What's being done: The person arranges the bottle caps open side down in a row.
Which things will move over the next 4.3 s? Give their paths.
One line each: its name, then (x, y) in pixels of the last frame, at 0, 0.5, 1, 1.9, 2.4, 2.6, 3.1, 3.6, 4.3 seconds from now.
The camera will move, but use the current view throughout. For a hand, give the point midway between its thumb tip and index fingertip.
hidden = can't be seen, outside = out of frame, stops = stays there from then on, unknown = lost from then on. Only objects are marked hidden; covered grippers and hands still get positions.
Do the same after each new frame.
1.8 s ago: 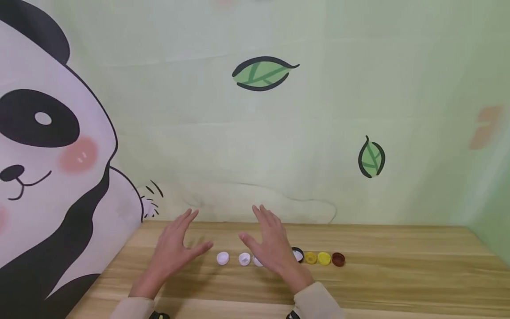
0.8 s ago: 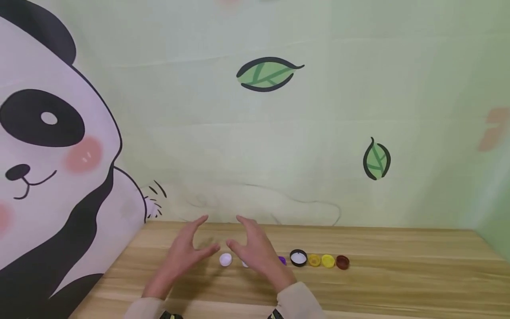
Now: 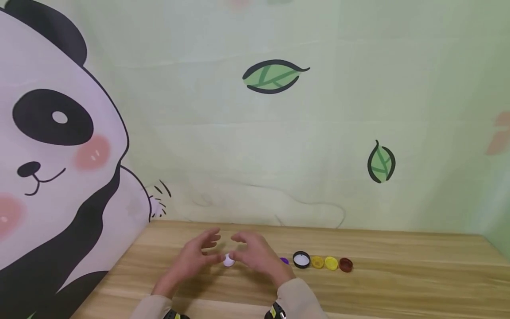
left hand: (223, 234) (227, 247) (229, 250) (227, 247) (226, 244) (225, 245) (225, 247) (224, 249) (225, 252)
right hand: (230, 240) (229, 246) (229, 250) (228, 245) (228, 242) (228, 242) (229, 248) stops

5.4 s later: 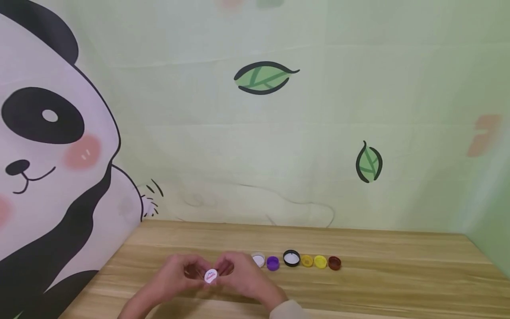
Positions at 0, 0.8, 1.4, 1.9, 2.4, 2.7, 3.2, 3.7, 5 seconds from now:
white bottle cap with red lettering: (211, 276) (208, 287) stops
left hand: (211, 270) (209, 281) (210, 282) (210, 282) (210, 281) (210, 281) (212, 277) (217, 266) (233, 247)
right hand: (213, 269) (211, 280) (213, 281) (213, 283) (213, 282) (213, 281) (212, 281) (218, 260) (238, 241)

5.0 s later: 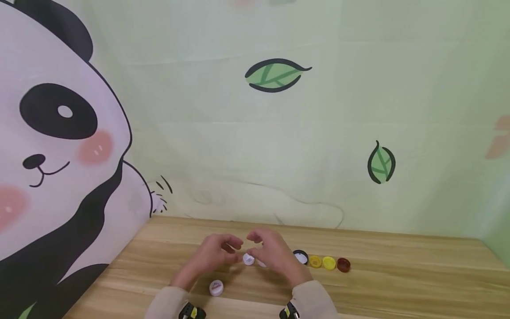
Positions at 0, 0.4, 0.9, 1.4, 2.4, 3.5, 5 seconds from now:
white bottle cap with square code: (249, 259) (249, 259) (249, 258) (250, 257) (245, 247) (245, 250) (236, 279)
left hand: (241, 245) (240, 248) (242, 250) (242, 251) (243, 240) (242, 243) (233, 272)
right hand: (245, 239) (248, 242) (247, 249) (246, 250) (244, 240) (246, 241) (236, 273)

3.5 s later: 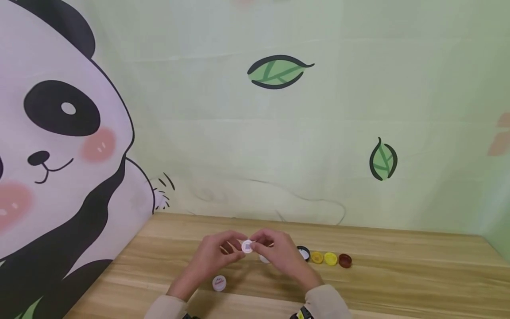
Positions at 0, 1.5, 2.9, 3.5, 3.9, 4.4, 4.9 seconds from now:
white bottle cap with square code: (248, 246) (239, 275) (238, 284) stops
left hand: (244, 239) (236, 268) (234, 275) (236, 275) (239, 263) (248, 241) (258, 243)
right hand: (248, 237) (238, 269) (239, 276) (239, 277) (240, 273) (257, 241) (264, 238)

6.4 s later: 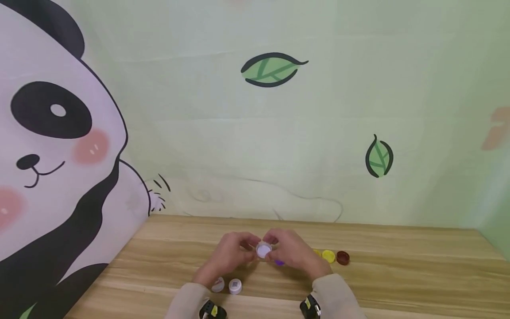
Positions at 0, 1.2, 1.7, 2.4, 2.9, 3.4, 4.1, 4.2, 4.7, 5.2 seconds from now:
wide translucent white bottle cap: (264, 251) (262, 246) (262, 247) (263, 248) (261, 253) (260, 260) (255, 277) (255, 279) (254, 282) (254, 284)
left hand: (255, 243) (254, 239) (255, 240) (257, 241) (257, 246) (255, 255) (250, 270) (250, 272) (249, 275) (249, 276)
right hand: (261, 245) (263, 240) (263, 240) (262, 237) (261, 244) (260, 254) (256, 269) (255, 270) (255, 273) (255, 274)

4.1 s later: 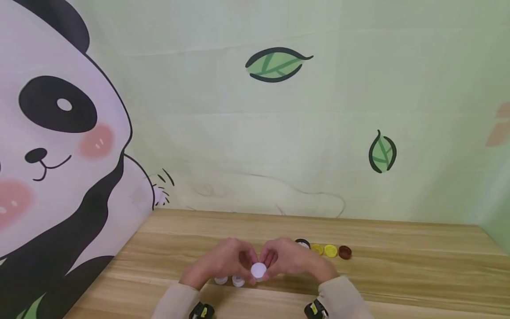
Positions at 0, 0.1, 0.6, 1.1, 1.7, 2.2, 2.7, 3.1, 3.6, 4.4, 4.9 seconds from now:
left hand: (253, 264) (253, 265) (251, 268) (252, 269) (251, 270) (252, 270) (256, 261) (262, 244) (272, 236) (274, 241) (275, 243)
right hand: (259, 263) (258, 264) (258, 266) (258, 268) (258, 269) (258, 269) (260, 262) (266, 243) (277, 233) (280, 241) (279, 244)

